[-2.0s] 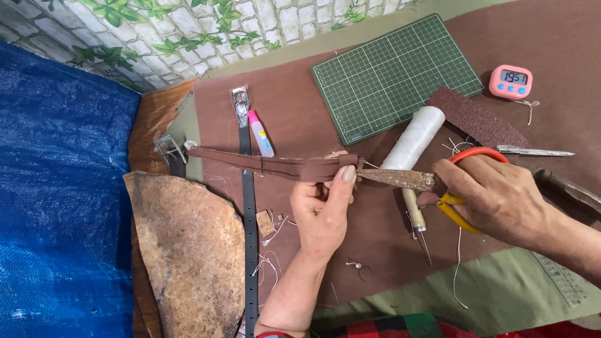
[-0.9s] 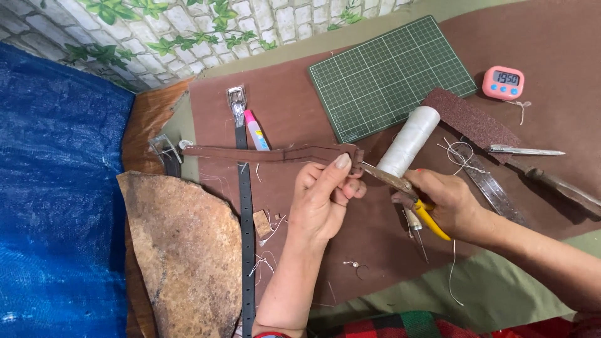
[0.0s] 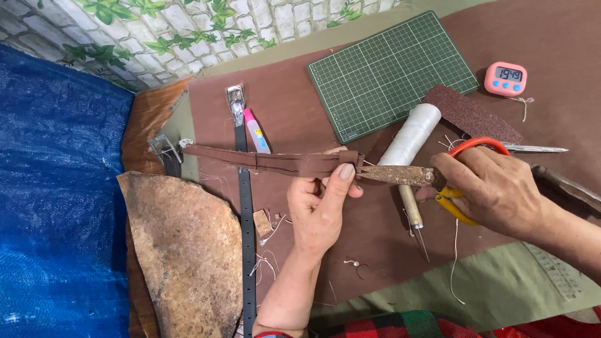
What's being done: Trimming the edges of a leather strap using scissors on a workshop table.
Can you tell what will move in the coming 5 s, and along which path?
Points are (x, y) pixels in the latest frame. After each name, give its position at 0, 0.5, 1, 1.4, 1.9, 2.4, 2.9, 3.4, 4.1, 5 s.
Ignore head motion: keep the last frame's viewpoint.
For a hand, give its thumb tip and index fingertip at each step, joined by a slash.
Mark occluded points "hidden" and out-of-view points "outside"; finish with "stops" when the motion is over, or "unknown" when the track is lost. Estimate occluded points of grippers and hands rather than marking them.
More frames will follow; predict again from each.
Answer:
scissors with red and yellow handles: (431, 177) (434, 177) (433, 180) (440, 180) (435, 178) (433, 175) (437, 179) (449, 177) (440, 174) (438, 176)
left hand: (347, 167)/(355, 159) (345, 174)/(347, 173) (349, 174)/(352, 168) (350, 171)/(354, 184) (351, 176)/(358, 188) (351, 171)/(359, 185) (351, 175)/(357, 168) (351, 179)/(354, 159) (351, 171)/(352, 155) (353, 168)/(353, 158)
right hand: (415, 190)/(442, 165) (416, 194)/(439, 166) (421, 185)/(434, 164) (435, 176)/(442, 161) (421, 197)/(438, 160) (435, 187)/(440, 162) (427, 202)/(441, 160) (432, 192)/(461, 159) (433, 197)/(444, 157) (436, 203)/(443, 166)

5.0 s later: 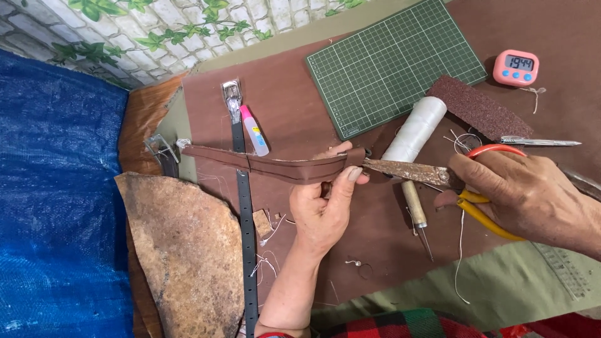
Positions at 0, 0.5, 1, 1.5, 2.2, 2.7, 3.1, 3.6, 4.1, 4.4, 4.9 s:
scissors with red and yellow handles: (446, 177) (447, 177) (457, 192) (469, 238) (396, 209) (406, 208) (417, 191) (383, 183) (382, 179) stops
brown leather strap: (272, 168) (275, 166) (291, 181) (307, 250) (244, 190) (252, 195) (254, 197) (259, 194) (261, 189) stops
left hand: (355, 172)/(354, 161) (357, 171)/(357, 164) (376, 197)/(379, 225) (380, 240)/(380, 264) (334, 186)/(333, 186) (339, 193)/(338, 190) (340, 197)/(338, 192) (350, 199)/(344, 209) (354, 197)/(351, 200) stops
right hand: (444, 205)/(451, 166) (460, 187)/(455, 165) (473, 184)/(468, 179) (480, 241)/(481, 231) (396, 226)/(398, 207) (400, 239)/(404, 197) (394, 214)/(398, 184) (363, 204)/(365, 183) (370, 203)/(365, 182) (368, 203)/(365, 179) (364, 201)/(365, 179)

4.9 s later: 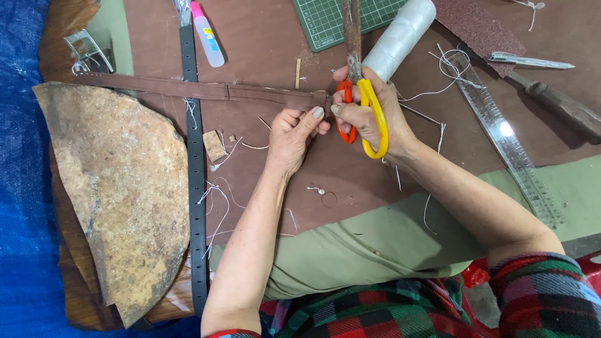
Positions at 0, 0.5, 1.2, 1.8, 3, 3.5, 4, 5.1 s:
scissors with red and yellow handles: (356, 72) (352, 73) (332, 105) (333, 105) (331, 114) (331, 116) (358, 103) (370, 106)
brown leather strap: (204, 90) (203, 90) (171, 88) (172, 90) (177, 97) (177, 98) (181, 99) (194, 91)
left hand: (320, 110)/(318, 117) (319, 110)/(322, 107) (283, 99)/(282, 105) (279, 104)/(276, 110) (285, 104)/(283, 114) (283, 103)/(284, 112) (289, 100)/(291, 106) (302, 102)/(301, 113)
right hand: (332, 107)/(335, 79) (325, 109)/(334, 82) (330, 131)/(326, 88) (331, 127)/(326, 89) (345, 135)/(329, 104) (346, 137)/(335, 106) (331, 125)/(335, 101) (356, 148)/(348, 97)

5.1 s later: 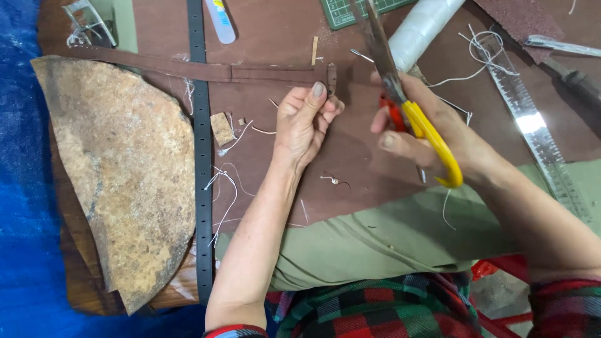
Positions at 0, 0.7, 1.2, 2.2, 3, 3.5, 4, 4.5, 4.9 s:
scissors with red and yellow handles: (398, 94) (411, 175) (399, 174) (400, 152) stops
brown leather strap: (203, 71) (210, 81) stops
left hand: (320, 87)/(317, 99) (336, 102)/(334, 107) (336, 97)/(335, 94) (335, 97)/(334, 94) (335, 96)/(334, 96) (335, 97)/(331, 101) (333, 98)/(329, 106) (335, 96)/(331, 109) (337, 99)/(334, 113)
right hand: (381, 140)/(373, 83) (421, 193)/(397, 186) (404, 183)/(383, 188) (383, 175)/(408, 149) (384, 176)/(408, 148) (383, 175)/(407, 148) stops

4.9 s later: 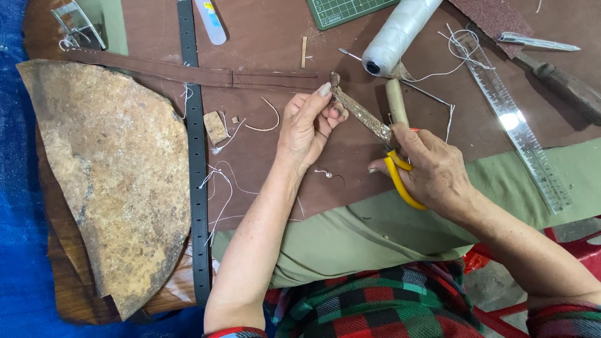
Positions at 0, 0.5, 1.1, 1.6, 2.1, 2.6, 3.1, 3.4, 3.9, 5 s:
scissors with red and yellow handles: (390, 139) (389, 143) (401, 151) (409, 154) (411, 155) (415, 155) (412, 145) (411, 140) (420, 143) (399, 131)
brown leather strap: (203, 76) (204, 78) (207, 77) (216, 70) (216, 69) (218, 66) (222, 69) (223, 70) (226, 72) (205, 64)
left hand: (329, 90)/(327, 103) (331, 90)/(329, 98) (332, 91)/(330, 102) (338, 101)/(318, 134) (335, 101)/(312, 131) (341, 101)/(327, 131) (347, 95)/(348, 112) (348, 96)/(341, 112) (350, 97)/(351, 127) (330, 93)/(332, 105)
right hand: (376, 163)/(393, 134) (380, 170)/(387, 136) (418, 168)/(387, 165) (436, 173)/(392, 170) (436, 176)/(396, 171) (433, 174)/(400, 172) (402, 179)/(420, 155) (400, 177)/(427, 152) (407, 179)/(432, 148) (392, 163)/(406, 129)

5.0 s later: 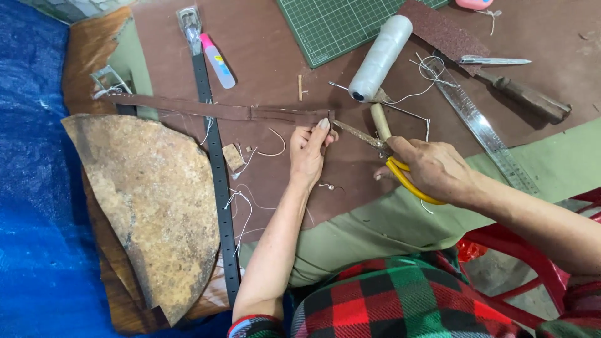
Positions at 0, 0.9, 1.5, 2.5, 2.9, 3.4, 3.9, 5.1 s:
scissors with red and yellow handles: (383, 149) (377, 152) (381, 154) (383, 159) (400, 156) (376, 143) (373, 131) (372, 134)
brown leather strap: (224, 112) (227, 103) (226, 103) (226, 104) (226, 95) (222, 101) (220, 98) (221, 105)
left hand: (325, 123)/(328, 132) (321, 127)/(320, 131) (324, 130)/(326, 128) (325, 133)/(327, 127) (321, 121)/(321, 133) (316, 130)/(306, 146) (315, 130)/(310, 136) (321, 135)/(322, 133)
right hand: (380, 176)/(389, 147) (377, 170)/(378, 151) (388, 163)/(384, 152) (385, 185)/(379, 157) (405, 172)/(388, 157) (378, 160)/(376, 126) (383, 140)/(373, 116) (385, 144)/(369, 117)

